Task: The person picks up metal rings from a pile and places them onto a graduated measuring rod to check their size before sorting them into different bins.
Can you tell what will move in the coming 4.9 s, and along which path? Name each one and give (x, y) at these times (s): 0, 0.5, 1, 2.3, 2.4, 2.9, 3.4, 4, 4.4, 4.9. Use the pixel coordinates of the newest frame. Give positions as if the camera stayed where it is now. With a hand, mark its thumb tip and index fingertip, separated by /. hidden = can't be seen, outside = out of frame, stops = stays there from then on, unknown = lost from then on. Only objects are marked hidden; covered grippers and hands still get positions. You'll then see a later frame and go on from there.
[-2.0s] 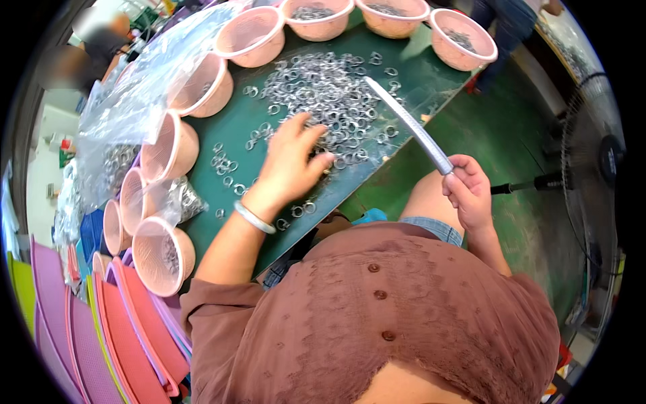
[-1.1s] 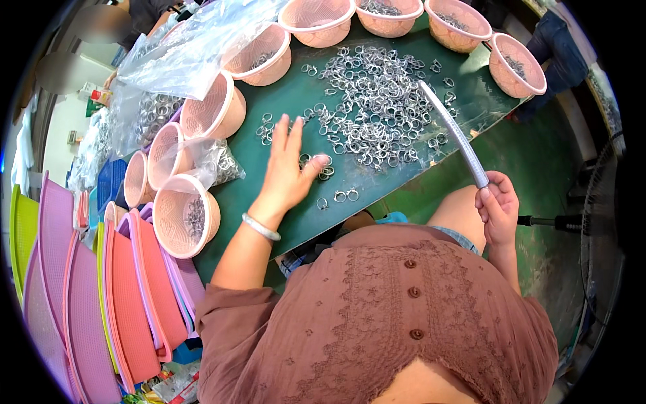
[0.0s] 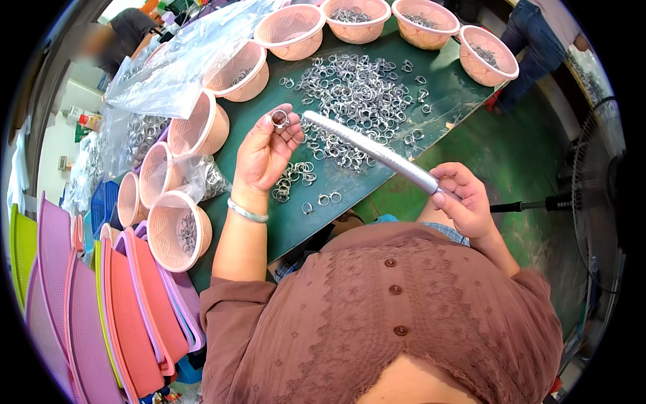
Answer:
silver graduated ring sizing rod: (378, 151) (362, 157) (359, 162) (373, 153) (385, 155) (433, 140) (442, 138) (437, 137) (435, 138) (442, 138)
silver metal ring: (280, 118) (343, 148) (355, 159) (361, 146) (321, 122) (344, 10) hidden hidden hidden hidden
left hand: (265, 117)/(287, 109) (336, 151)/(345, 137) (354, 167)/(359, 147) (355, 145)/(359, 137) (316, 118)/(326, 117) outside/(346, 6) (355, 111)/(358, 81) (308, 119)/(309, 101) (355, 72)/(352, 61) (343, 109)/(342, 99)
right hand: (437, 196)/(434, 175) (416, 195)/(413, 174) (410, 196)/(410, 172) (418, 194)/(420, 167) (432, 196)/(434, 170) (464, 189)/(467, 171) (471, 186)/(472, 168) (466, 183)/(468, 165) (466, 185)/(468, 168) (471, 184)/(473, 167)

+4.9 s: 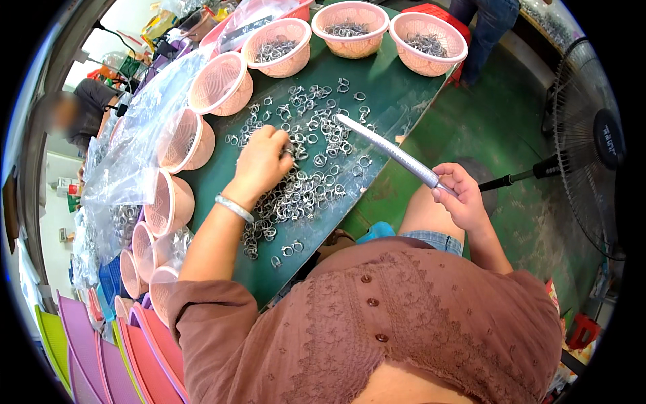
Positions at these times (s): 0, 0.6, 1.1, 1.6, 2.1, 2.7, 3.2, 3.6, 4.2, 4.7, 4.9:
silver graduated ring sizing rod: (395, 153) (395, 152) (394, 153) (391, 155) (380, 159) (337, 178) (326, 194) (320, 199) (333, 190) (378, 162) (390, 148)
silver metal ring: hidden hidden hidden hidden (288, 118) (333, 177) (321, 196) (320, 203) (335, 192) (264, 96) (241, 49)
left hand: (286, 155)/(283, 144) (266, 204)/(254, 166) (242, 201)/(236, 179) (283, 120)/(273, 117) (285, 115)/(288, 113) (330, 186)/(340, 164) (320, 207)/(328, 181) (320, 216)/(323, 189) (338, 206)/(336, 182) (251, 91)/(262, 91) (233, 39)/(247, 46)
right hand: (436, 192)/(435, 174) (435, 193)/(435, 174) (435, 193)/(434, 175) (432, 196)/(432, 177) (427, 198)/(425, 178) (393, 210)/(391, 187) (385, 220)/(381, 199) (382, 220)/(377, 199) (393, 214)/(390, 191) (424, 205)/(423, 181) (433, 198)/(432, 175)

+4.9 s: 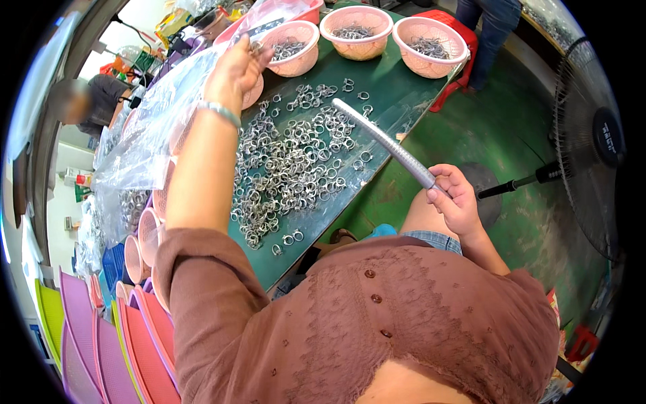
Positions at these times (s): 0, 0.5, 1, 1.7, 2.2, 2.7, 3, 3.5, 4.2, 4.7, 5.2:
silver graduated ring sizing rod: (392, 144) (392, 148) (383, 151) (373, 155) (376, 155) (364, 168) (348, 178) (328, 181) (333, 179) (394, 152) (392, 151)
silver metal ring: hidden hidden hidden hidden hidden (281, 145) (280, 150) (317, 178) (323, 176) hidden hidden
left hand: (248, 38)/(261, 45) (291, 191)/(290, 155) (264, 144)/(260, 135) (303, 212)/(310, 190) (268, 178)/(264, 167) (280, 148)/(278, 147) (274, 149)/(276, 142) (312, 183)/(322, 165) (321, 180)/(323, 163) (254, 43)/(260, 50) (304, 121)/(306, 115)
right hand: (431, 194)/(431, 172) (430, 194)/(430, 173) (423, 197)/(424, 175) (419, 199)/(417, 177) (420, 199)/(419, 178) (410, 207)/(408, 185) (396, 210)/(393, 191) (379, 212)/(376, 191) (384, 213)/(382, 191) (431, 200)/(432, 179) (429, 197)/(429, 179)

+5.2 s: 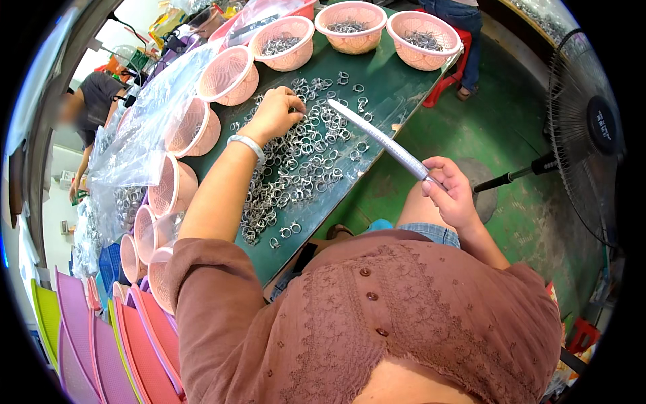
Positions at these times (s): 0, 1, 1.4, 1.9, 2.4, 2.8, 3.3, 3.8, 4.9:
silver graduated ring sizing rod: (387, 141) (372, 152) (373, 153) (375, 153) (381, 152) (376, 153) (366, 158) stops
silver metal ring: hidden hidden hidden hidden hidden (289, 125) (286, 141) hidden hidden
left hand: (298, 116)/(299, 110) (265, 111)/(269, 109) (289, 138)/(293, 124) (268, 158)/(271, 146) (317, 146)/(313, 139) (285, 119)/(282, 122) (278, 133)/(280, 128) (279, 146)/(278, 134) (292, 153)/(281, 151)
right hand: (426, 186)/(425, 168) (414, 191)/(412, 172) (415, 191)/(414, 174) (418, 192)/(416, 175) (421, 193)/(420, 172) (418, 192)/(416, 174) (409, 194)/(406, 173) stops

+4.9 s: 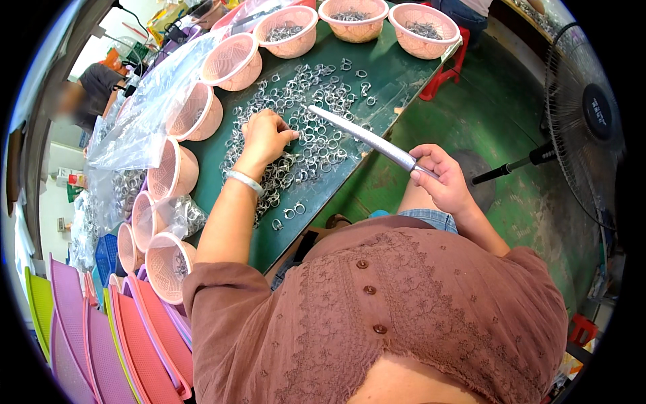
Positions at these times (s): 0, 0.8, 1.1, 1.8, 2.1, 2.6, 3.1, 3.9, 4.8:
silver graduated ring sizing rod: (371, 139) (369, 141) (367, 144) (361, 147) (359, 141) (353, 145) (342, 151) (341, 152) (345, 145)
silver metal ring: hidden hidden hidden (284, 113) (292, 109) (312, 126) (335, 148) (342, 151) (344, 142)
left hand: (295, 136)/(285, 134) (285, 128)/(281, 125) (289, 131)/(282, 127) (276, 114)/(281, 112) (284, 117)/(289, 114) (307, 128)/(300, 108) (335, 158)/(328, 115) (343, 162)/(327, 117) (346, 153)/(329, 110)
right hand: (415, 175)/(412, 156) (413, 176)/(410, 156) (411, 178)/(407, 158) (407, 182)/(404, 161) (404, 179)/(402, 158) (402, 181)/(401, 160) (392, 184)/(392, 162) (396, 180)/(396, 157) (398, 177)/(396, 154)

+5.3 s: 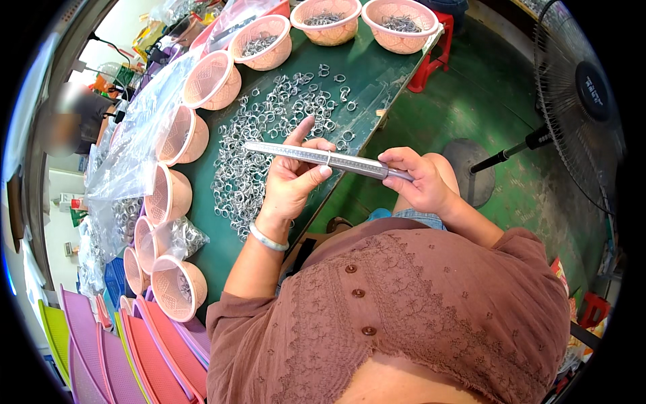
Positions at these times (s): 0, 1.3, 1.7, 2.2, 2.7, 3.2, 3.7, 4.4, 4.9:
silver graduated ring sizing rod: (329, 159) (353, 145) (349, 149) (357, 141) (360, 138) (358, 140) (336, 156) (296, 192) (271, 217)
silver metal ring: hidden hidden hidden hidden hidden hidden (259, 138) (256, 194) (231, 230)
left hand: (333, 172)/(312, 122) (262, 176)/(255, 149) (269, 118)/(265, 114) (261, 211)/(254, 169) (239, 160)/(235, 147) (261, 139)/(262, 133) (251, 143)/(255, 136) (255, 204)/(253, 181) (236, 236)/(230, 221)
right hand: (386, 182)/(382, 159) (404, 177)/(401, 158) (401, 181)/(396, 161) (406, 177)/(403, 156) (409, 175)/(406, 154) (408, 176)/(404, 155) (394, 186)/(388, 163) (357, 206)/(348, 187) (329, 224)/(312, 205)

